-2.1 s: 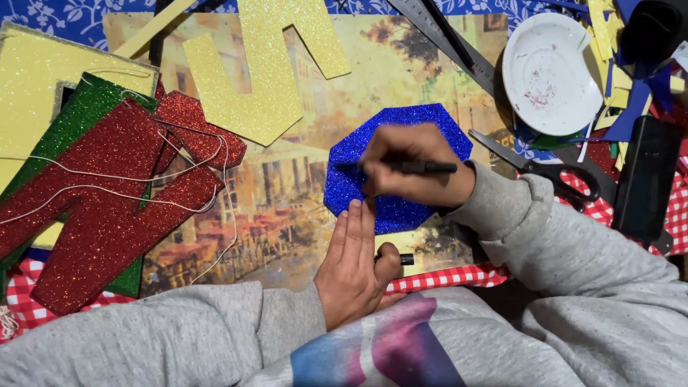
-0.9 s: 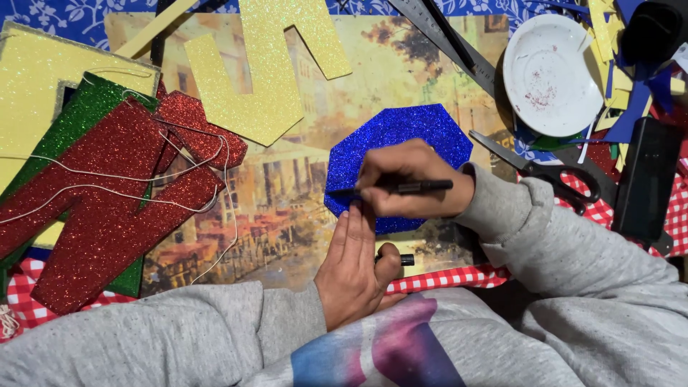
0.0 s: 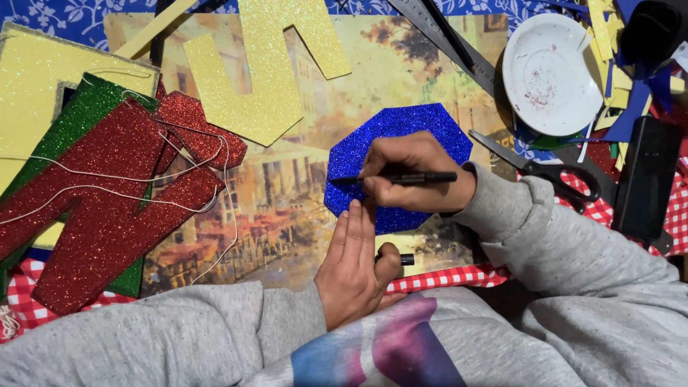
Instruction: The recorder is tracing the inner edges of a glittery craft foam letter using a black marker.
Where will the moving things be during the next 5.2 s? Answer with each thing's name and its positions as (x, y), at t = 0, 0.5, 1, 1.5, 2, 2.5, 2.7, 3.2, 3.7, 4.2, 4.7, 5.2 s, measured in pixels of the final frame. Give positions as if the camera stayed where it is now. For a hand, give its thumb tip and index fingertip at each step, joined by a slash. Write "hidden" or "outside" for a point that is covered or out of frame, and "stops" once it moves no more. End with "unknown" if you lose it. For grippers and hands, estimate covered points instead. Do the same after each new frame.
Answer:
blue glitter foam letter O: (399, 169) (378, 153) (384, 166) stops
black marker: (396, 178) (390, 129) (385, 151) (397, 198) (396, 199) (395, 193) (399, 184) (400, 153) (401, 146) (401, 141) (404, 143) (405, 152)
right hand: (371, 195)/(371, 186) (378, 151)/(371, 122) (375, 186)/(363, 147) (381, 201)/(375, 192) (380, 199)/(376, 191) (380, 193)/(379, 185) (379, 189)/(376, 183) (380, 170)/(380, 165) (382, 159)/(381, 154) (383, 152)/(381, 147) (387, 151)/(383, 147) (383, 154)/(383, 153)

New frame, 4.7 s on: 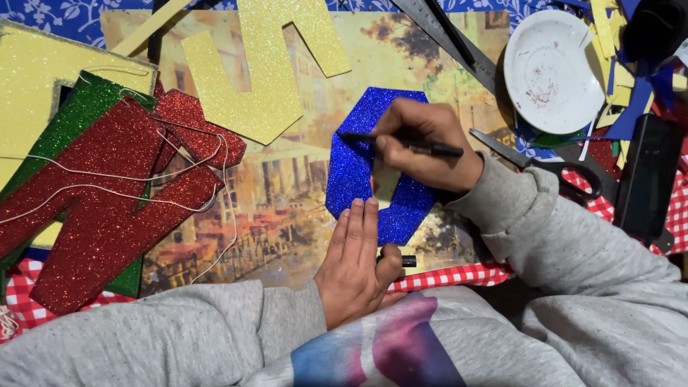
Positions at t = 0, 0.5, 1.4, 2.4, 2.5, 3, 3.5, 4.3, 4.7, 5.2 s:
blue glitter foam letter O: (385, 167) (385, 167) (378, 182) stops
black marker: (402, 143) (403, 152) (423, 134) (390, 198) (396, 176) (400, 162) (398, 159) (398, 146) (397, 155) (397, 152)
left hand: (402, 282)/(386, 246) (404, 288)/(387, 244) (406, 291)/(382, 244) stops
right hand: (385, 151)/(381, 146) (381, 153)/(381, 153) (398, 148)/(390, 137) (363, 199)/(368, 185) (363, 191)/(368, 179) (366, 178)/(369, 168) (363, 173)/(370, 166) (365, 154)/(370, 147) (364, 159)/(369, 151) (362, 160)/(368, 152)

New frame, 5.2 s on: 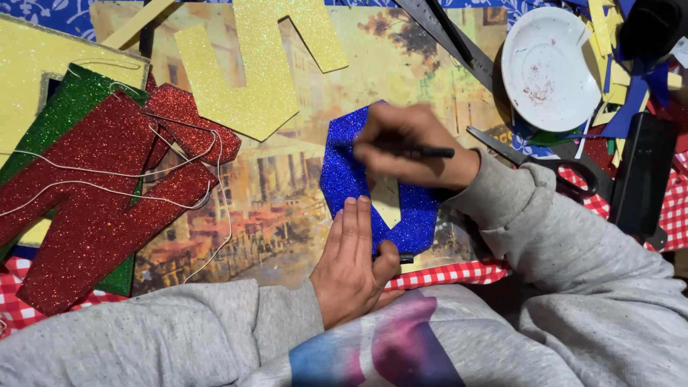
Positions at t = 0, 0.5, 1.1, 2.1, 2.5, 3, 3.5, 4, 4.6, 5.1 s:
blue glitter foam letter O: (380, 180) (380, 180) (380, 180) (380, 174) (389, 177) (392, 193) stops
black marker: (396, 148) (396, 137) (389, 175) (441, 100) (389, 134) (416, 166) (393, 189) (396, 172) (396, 171) (394, 158)
right hand: (361, 156)/(367, 148) (366, 148)/(370, 143) (361, 182)/(364, 172) (400, 94)/(404, 82) (374, 157)/(363, 124) (397, 161)/(373, 153) (364, 202)/(370, 189) (367, 189)/(366, 180) (366, 179)/(366, 174) (365, 177)/(369, 172)

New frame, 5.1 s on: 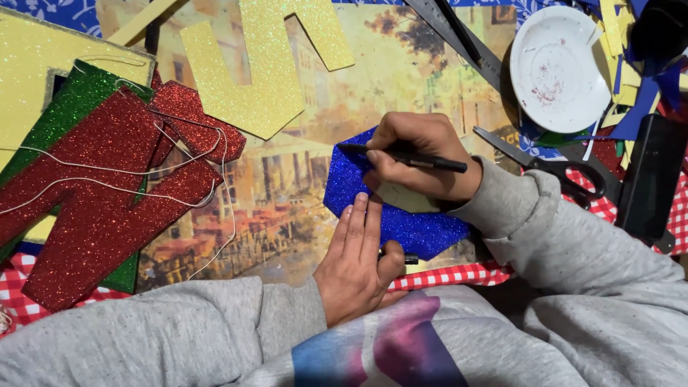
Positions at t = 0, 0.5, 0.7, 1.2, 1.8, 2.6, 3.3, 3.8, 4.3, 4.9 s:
blue glitter foam letter O: (400, 192) (400, 192) (400, 192) (400, 192) (400, 192) (400, 192) (396, 186) (394, 175) stops
black marker: (403, 157) (402, 179) (394, 201) (404, 158) (403, 173) (396, 166) (404, 135) (416, 176) (392, 191) (389, 188)
right hand: (373, 175)/(377, 171) (371, 193)/(373, 182) (368, 202)/(373, 190) (373, 176)/(377, 168) (370, 185)/(374, 179) (369, 171)/(373, 165) (388, 154)/(382, 126) (390, 176)/(381, 157) (365, 188)/(368, 177) (367, 187)/(368, 175)

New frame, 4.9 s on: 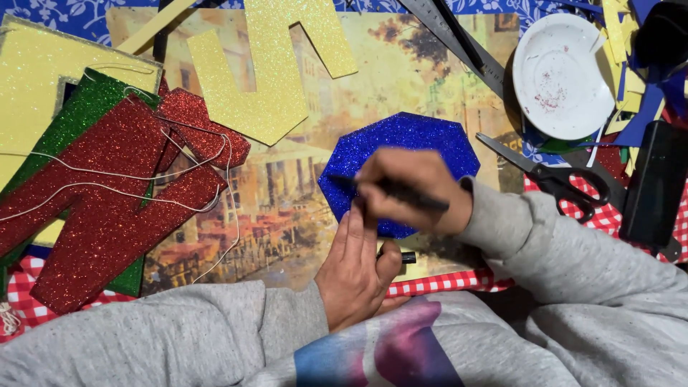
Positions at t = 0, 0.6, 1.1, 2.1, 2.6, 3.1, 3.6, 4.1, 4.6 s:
blue glitter foam letter O: (399, 175) (399, 175) (399, 175) (399, 175) (399, 175) (399, 175) (399, 175) (398, 164) (328, 157)
black marker: (391, 190) (396, 179) (386, 196) (378, 200) (396, 182) (405, 160) (432, 160) (478, 104) (472, 93)
right hand: (369, 189)/(370, 177) (373, 180)/(372, 171) (368, 193)/(369, 180) (362, 196)/(362, 184) (368, 181)/(372, 172) (372, 178)/(378, 170) (390, 168)/(392, 158) (454, 92)/(464, 71) (444, 88)/(448, 74)

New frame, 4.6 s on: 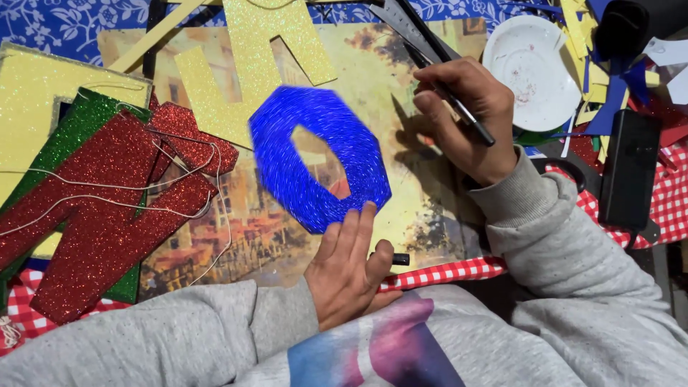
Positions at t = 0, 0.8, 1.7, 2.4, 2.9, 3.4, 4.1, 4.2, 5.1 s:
blue glitter foam letter O: (319, 161) (335, 183) (327, 188) (327, 188) (327, 188) (327, 188) (333, 181) stops
black marker: (449, 95) (448, 104) (440, 190) (441, 189) (440, 189) (441, 190) (467, 163) (476, 157) (435, 186)
right hand: (423, 91)/(426, 78) (421, 99)/(420, 87) (409, 198)/(421, 191) (410, 199)/(421, 192) (410, 194)/(422, 188) (411, 194)/(421, 189) (430, 165)/(439, 165) (443, 150)/(454, 151) (407, 190)/(410, 179)

